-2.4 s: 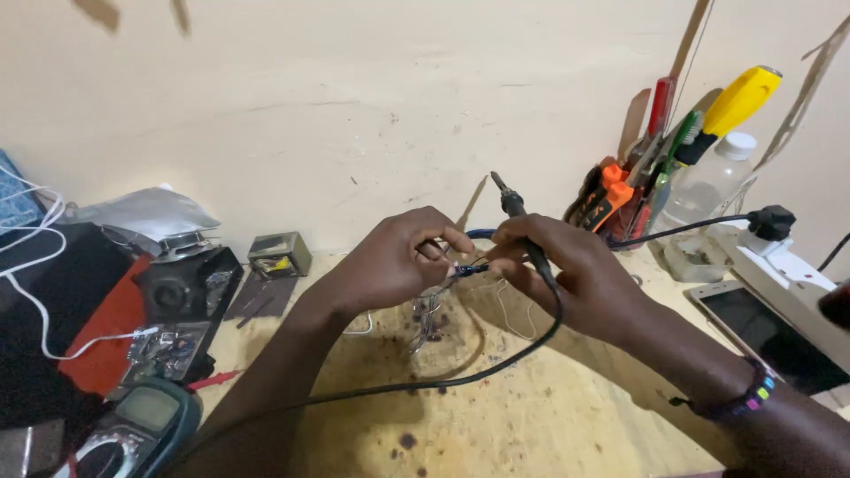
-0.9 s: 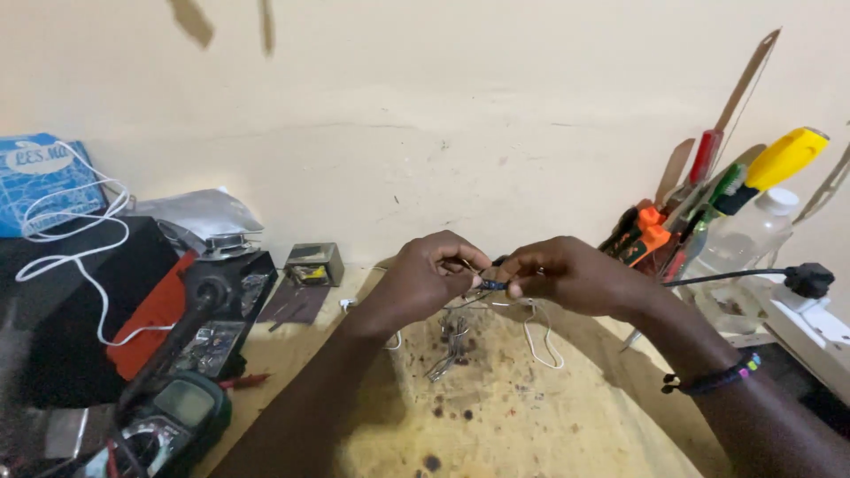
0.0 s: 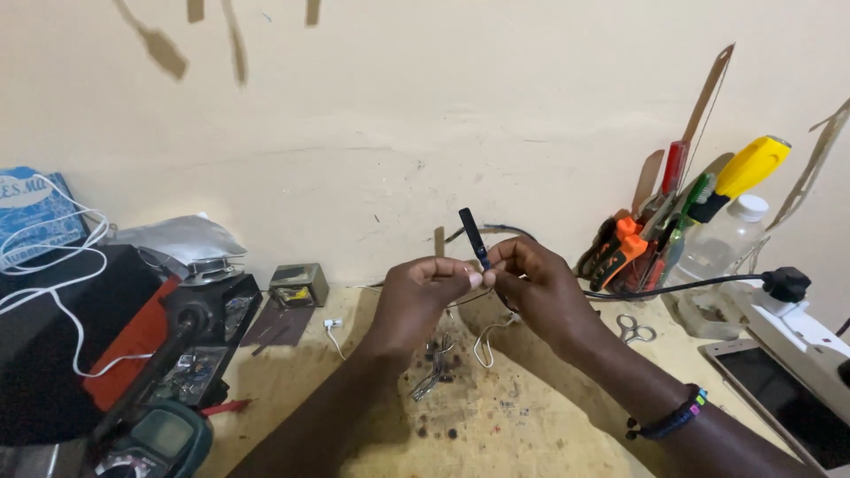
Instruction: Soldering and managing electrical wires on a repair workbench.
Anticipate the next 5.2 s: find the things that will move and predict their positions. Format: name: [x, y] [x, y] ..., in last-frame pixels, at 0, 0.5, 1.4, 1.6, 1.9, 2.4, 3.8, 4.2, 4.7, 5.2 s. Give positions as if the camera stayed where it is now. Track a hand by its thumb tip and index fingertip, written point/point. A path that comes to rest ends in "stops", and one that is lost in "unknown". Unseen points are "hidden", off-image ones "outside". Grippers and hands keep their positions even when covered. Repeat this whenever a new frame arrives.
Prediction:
blue and black earphone neckband: [486, 266] [481, 276] [481, 301] [484, 304] [515, 328] [528, 340] [536, 328] [518, 326] [503, 332] [491, 328]
white earphone cable: [483, 343] [481, 337] [468, 345] [472, 347] [473, 346] [475, 345] [472, 344] [472, 342] [468, 342] [459, 339]
left hand: [479, 276]/[478, 268] [457, 258]/[458, 247] [459, 263]/[465, 255] [461, 266]/[469, 260] [467, 269]/[473, 266] [478, 278]/[481, 274] [474, 271]/[476, 266] [477, 279]/[463, 251] [473, 276]/[463, 251] [463, 263]/[461, 246]
right hand: [487, 280]/[485, 265] [477, 289]/[474, 275] [481, 278]/[483, 277] [488, 277]/[488, 277] [482, 231]/[464, 219] [478, 259]/[466, 262] [475, 259]/[472, 254] [475, 256]/[467, 259] [472, 254]/[465, 256] [468, 255]/[459, 254]

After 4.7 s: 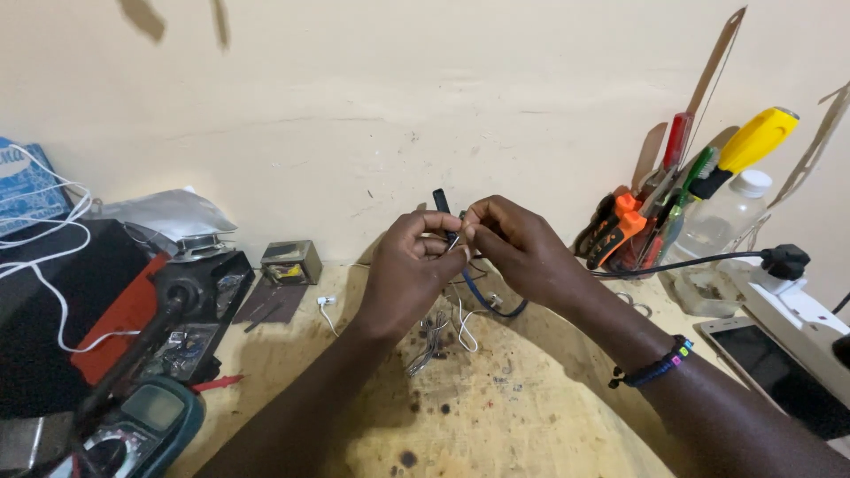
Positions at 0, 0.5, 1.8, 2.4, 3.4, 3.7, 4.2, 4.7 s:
blue and black earphone neckband: [499, 312] [487, 308] [486, 310] [488, 310] [482, 314] stops
white earphone cable: [464, 321] [454, 319] [454, 319] [455, 319] [447, 311] [447, 314] stops
left hand: [470, 255]/[460, 229] [460, 242]/[458, 224] [456, 244]/[458, 229] [457, 240]/[462, 229] [454, 236]/[455, 227] [451, 237]/[452, 229] [455, 237]/[460, 226] [461, 241]/[467, 228]
right hand: [469, 233]/[462, 234] [465, 233]/[456, 233] [466, 242]/[457, 240] [472, 237]/[463, 237] [468, 234]/[470, 221] [476, 216]/[488, 219] [472, 231]/[465, 226] [467, 238]/[472, 238]

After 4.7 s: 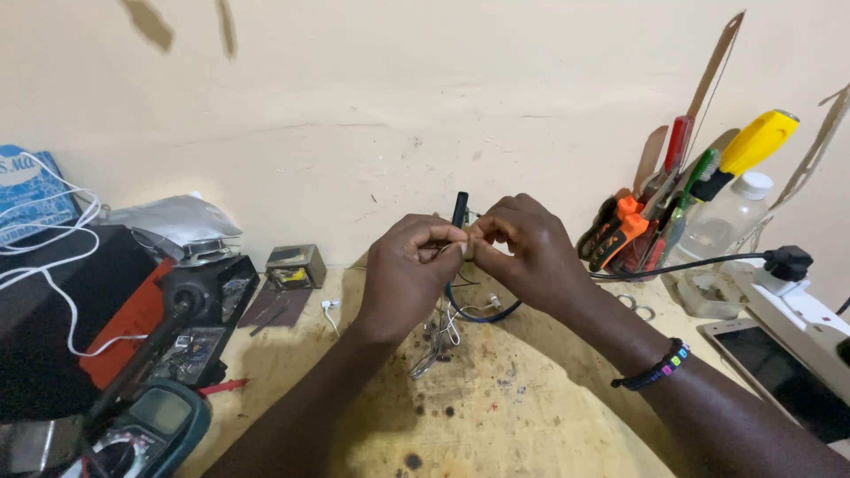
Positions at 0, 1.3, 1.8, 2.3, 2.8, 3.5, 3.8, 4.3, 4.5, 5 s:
blue and black earphone neckband: [486, 320] [485, 319] [486, 321] [484, 320] [487, 320] [483, 319] [485, 319] [483, 303] [480, 296] [479, 291]
right hand: [469, 241]/[474, 241] [463, 240]/[467, 237] [474, 241]/[476, 254] [473, 244]/[466, 233] [470, 257]/[469, 260] [469, 241]/[464, 232] [465, 247]/[461, 238] [478, 256]/[470, 252] [482, 257]/[472, 248] [480, 256]/[470, 246]

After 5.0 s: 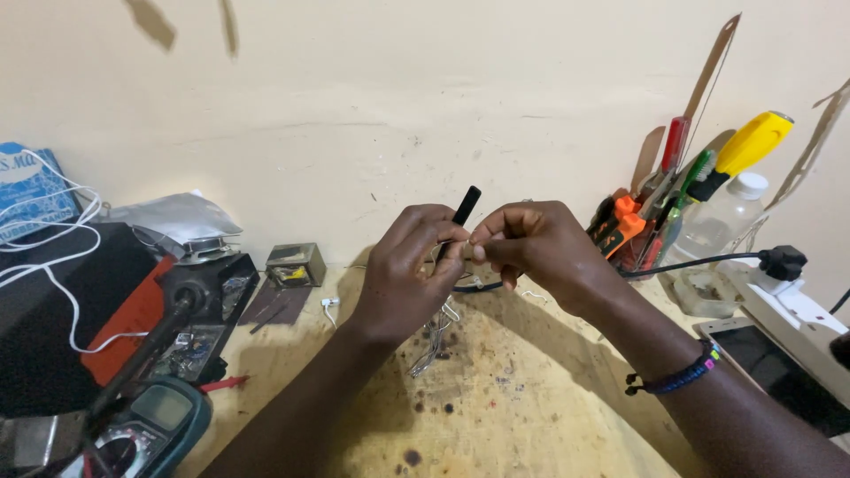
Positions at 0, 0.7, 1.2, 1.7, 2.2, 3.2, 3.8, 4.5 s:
black soldering iron: [153, 353] [153, 353] [153, 353] [153, 353] [153, 353] [153, 353] [146, 357] [557, 136]
blue and black earphone neckband: [481, 288] [458, 293] [506, 292] [568, 311] [552, 311] [528, 326] stops
white earphone cable: [449, 309] [444, 302] [460, 308] [492, 321] [472, 325] stops
left hand: [456, 240]/[462, 236] [423, 231]/[425, 221] [438, 236]/[436, 231] [479, 318]/[486, 300] [462, 321]/[475, 299] [402, 270]/[408, 263] [403, 270]/[411, 263] [398, 259]/[399, 274]
right hand: [482, 254]/[472, 243] [479, 284]/[465, 264] [528, 262]/[513, 269] [564, 262]/[550, 271] [556, 271]/[546, 279] [187, 331]/[158, 325] [130, 361]/[126, 355] [586, 109]/[586, 120]

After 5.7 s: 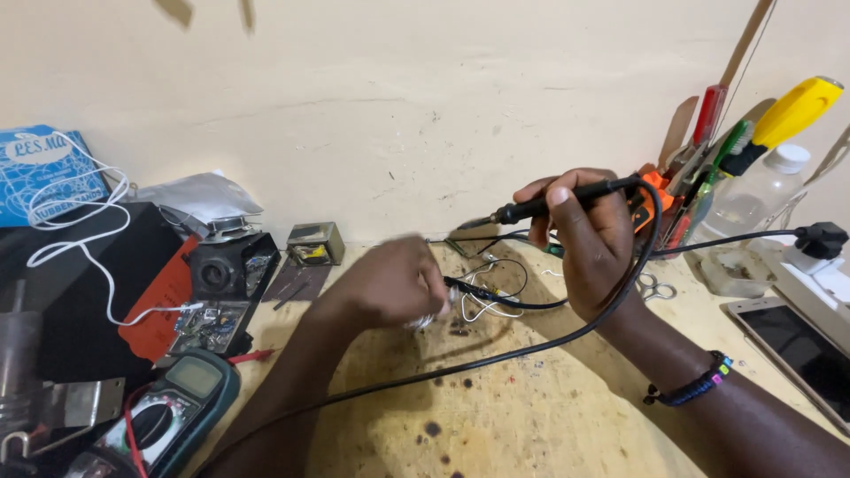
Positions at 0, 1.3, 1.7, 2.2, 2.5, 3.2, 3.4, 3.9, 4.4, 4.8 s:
black soldering iron: [542, 206] [535, 232] [538, 231] [542, 228] [547, 227] [537, 218] [533, 219] [542, 237] [531, 244] [530, 244]
left hand: [442, 309]/[447, 314] [452, 293]/[457, 294] [459, 293]/[465, 287] [463, 299]/[469, 293] [472, 297]/[476, 291] [471, 300]/[484, 302] [462, 285]/[473, 274] [450, 297]/[456, 296] stops
right hand: [560, 187]/[553, 192] [550, 201]/[546, 203] [553, 201]/[550, 203] [557, 196]/[554, 199] [564, 195]/[559, 198] [541, 203]/[547, 204] [546, 199]/[549, 200] [556, 201]/[556, 205] stops

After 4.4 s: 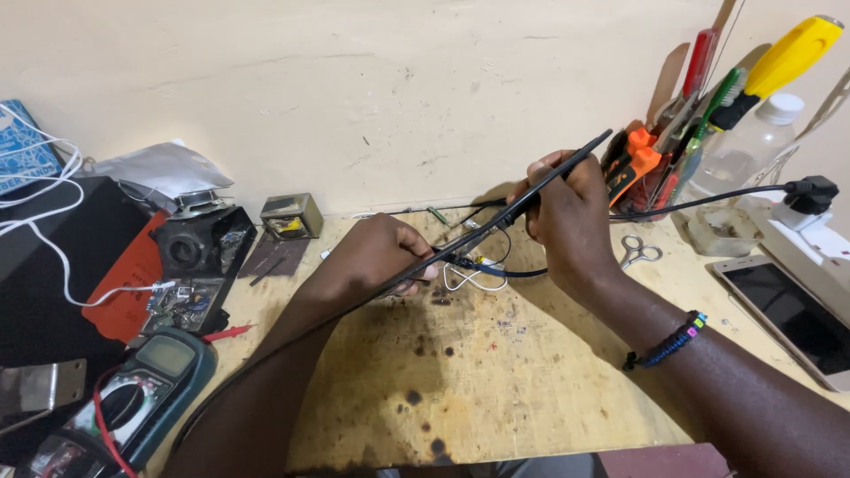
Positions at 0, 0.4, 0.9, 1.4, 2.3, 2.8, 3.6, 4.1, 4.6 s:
black soldering iron: [515, 210] [514, 210] [512, 211] [511, 212] [515, 187] [513, 197] [508, 207] stops
right hand: [539, 166]/[538, 163] [538, 166]/[536, 163] [532, 169]/[532, 165] [529, 170]/[529, 167] [519, 160]/[533, 155] [502, 182]/[528, 170] stops

